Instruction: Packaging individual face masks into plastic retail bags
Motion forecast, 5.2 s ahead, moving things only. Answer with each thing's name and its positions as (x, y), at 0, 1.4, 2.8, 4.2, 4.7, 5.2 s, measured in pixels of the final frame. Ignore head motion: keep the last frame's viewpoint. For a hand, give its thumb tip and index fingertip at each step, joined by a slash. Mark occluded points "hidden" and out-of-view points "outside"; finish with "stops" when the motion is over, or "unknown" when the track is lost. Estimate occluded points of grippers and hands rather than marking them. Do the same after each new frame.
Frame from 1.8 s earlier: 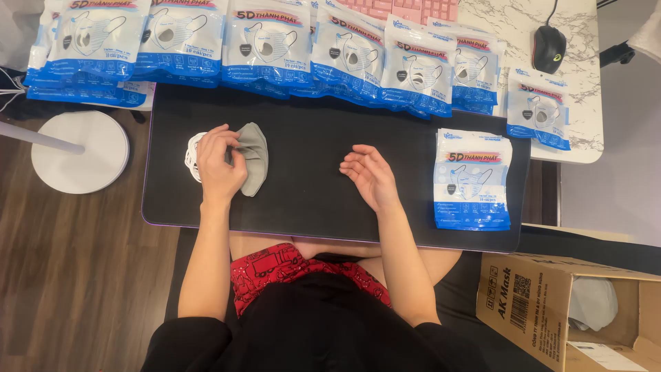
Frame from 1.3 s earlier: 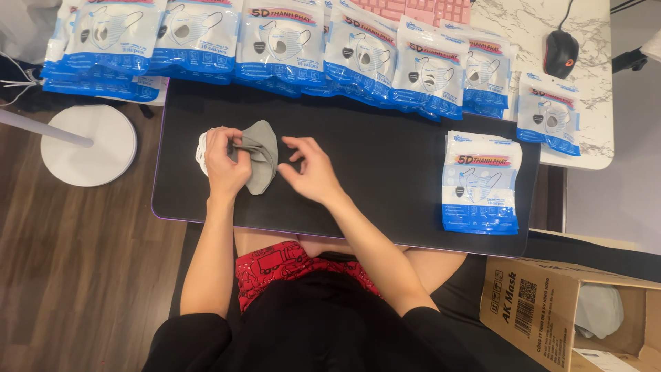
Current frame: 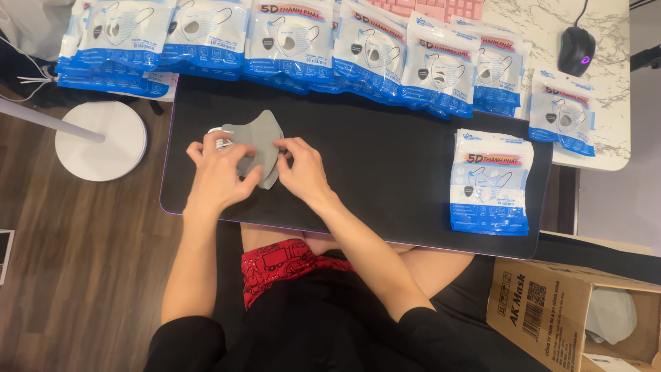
left hand: (259, 170)/(253, 157) (247, 162)/(243, 155) (272, 173)/(246, 159) (250, 150)/(242, 161) (244, 149)/(247, 143) (239, 151)/(244, 140)

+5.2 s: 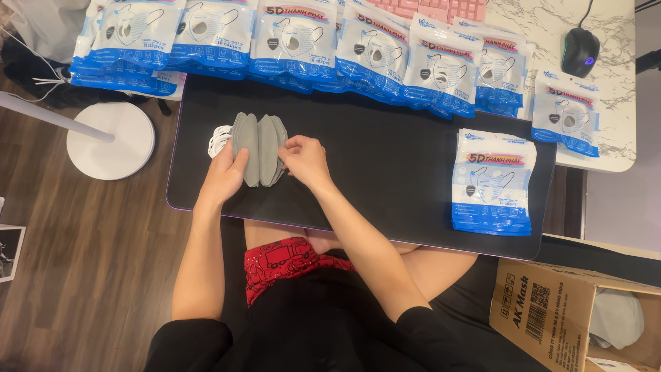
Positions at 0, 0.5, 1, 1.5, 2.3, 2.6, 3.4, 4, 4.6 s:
stack of grey face masks: (256, 150) (256, 150) (239, 144) (247, 148) (258, 145) (253, 144) (254, 150) stops
left hand: (244, 149)/(249, 138) (247, 150)/(251, 142) (163, 142)/(161, 140) (191, 141)/(180, 116) (264, 150)/(260, 127) (275, 155)/(263, 132) (254, 154)/(250, 134) (249, 150)/(248, 129) (246, 152)/(249, 131)
right hand: (281, 152)/(283, 151) (277, 150)/(291, 135) (267, 141)/(267, 132) (280, 152)/(265, 153) (289, 153)/(292, 139) (292, 153)/(291, 141) (291, 148)/(289, 140) (273, 133)/(271, 139) (277, 144)/(271, 141)

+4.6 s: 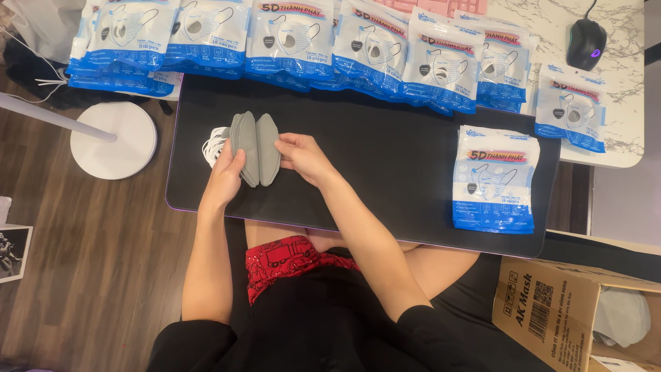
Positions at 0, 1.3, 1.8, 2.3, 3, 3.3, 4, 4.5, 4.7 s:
stack of grey face masks: (251, 149) (248, 146) (249, 148) (244, 147) (266, 143) stops
grey face mask: hidden hidden hidden hidden hidden hidden (321, 165) (364, 165) (363, 164)
left hand: (242, 150)/(245, 128) (271, 164)/(247, 132) (249, 160)/(251, 135) (249, 153)/(250, 137) (269, 148)/(258, 114) (267, 146)/(258, 119) (321, 139)/(324, 128) (366, 147)/(367, 135) (350, 141)/(346, 126)
right hand: (273, 142)/(268, 138) (270, 143)/(259, 138) (263, 150)/(265, 140) (256, 150)/(269, 142) (354, 141)/(349, 135) (381, 150)/(363, 140) (396, 138)/(353, 139) (368, 163)/(360, 148) (368, 159)/(360, 143)

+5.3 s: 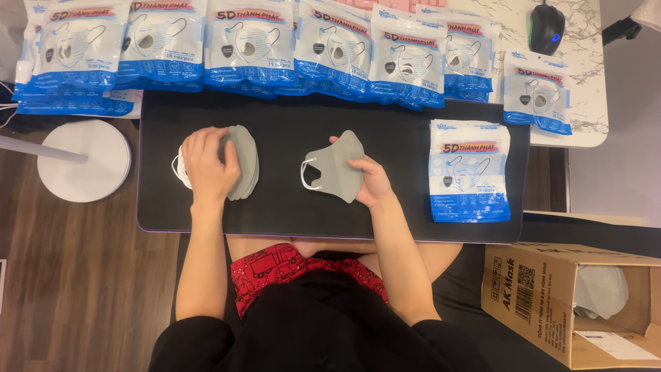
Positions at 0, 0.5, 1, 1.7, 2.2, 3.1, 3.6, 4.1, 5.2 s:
grey face mask: (338, 166) (337, 165) (339, 164) (351, 141) hidden hidden hidden hidden hidden
grey face mask: hidden hidden (237, 159) (335, 178) (342, 166) (340, 169) stops
left hand: (228, 141)/(228, 133) (231, 142)/(227, 137) (222, 144)/(222, 148) (333, 159)/(333, 148) (336, 146)/(334, 139) (338, 149)/(335, 146) (250, 147)/(250, 144) (234, 149)/(227, 138) (234, 150)/(228, 141)
right hand: (345, 162)/(333, 141) (344, 159)/(331, 139) (348, 158)/(330, 136) (346, 155)/(336, 141) (359, 142)/(338, 142) (341, 167)/(334, 152) stops

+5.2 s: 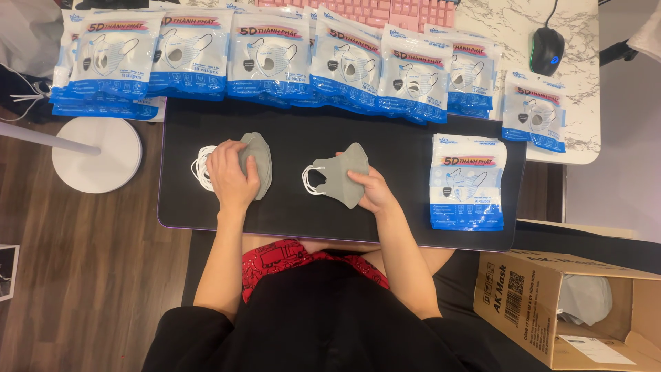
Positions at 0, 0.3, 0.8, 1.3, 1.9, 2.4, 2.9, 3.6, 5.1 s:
grey face mask: hidden (250, 163) (291, 179) (351, 173) (351, 173) (352, 177) (345, 174) (347, 170) hidden
left hand: (250, 156)/(245, 148) (246, 155)/(241, 157) (275, 166)/(274, 161) (347, 155)/(346, 147) (352, 157)/(349, 144) (355, 165)/(364, 147) (317, 149)/(319, 131) (247, 151)/(241, 141) (346, 152)/(350, 144)
right hand: (346, 172)/(338, 155) (348, 171)/(340, 156) (350, 170)/(344, 154) (368, 152)/(346, 150) (348, 172)/(343, 158) (347, 172)/(343, 160) (349, 169)/(344, 155) (352, 164)/(346, 151) (359, 162)/(351, 155)

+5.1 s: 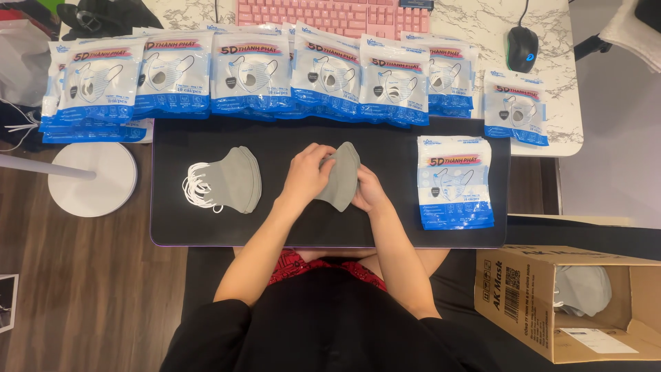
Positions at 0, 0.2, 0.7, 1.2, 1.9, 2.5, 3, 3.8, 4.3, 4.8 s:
grey face mask: hidden hidden hidden hidden hidden hidden (235, 187) (341, 176) stops
left hand: (332, 160)/(335, 153) (332, 158)/(336, 151) (333, 160)/(335, 153) (244, 160)/(249, 152) (228, 162)/(225, 158) (228, 163)/(225, 158) (223, 173)/(220, 176) (331, 161)/(334, 153) (333, 159)/(334, 152) (334, 170)/(330, 157)
right hand: (347, 169)/(339, 162) (362, 152)/(337, 153) (341, 174)/(335, 161) (339, 172)/(333, 158) (339, 172)/(333, 159) (339, 172)/(333, 159) (339, 172)/(332, 159) (346, 168)/(338, 163) (339, 176)/(335, 160) (340, 174)/(336, 161)

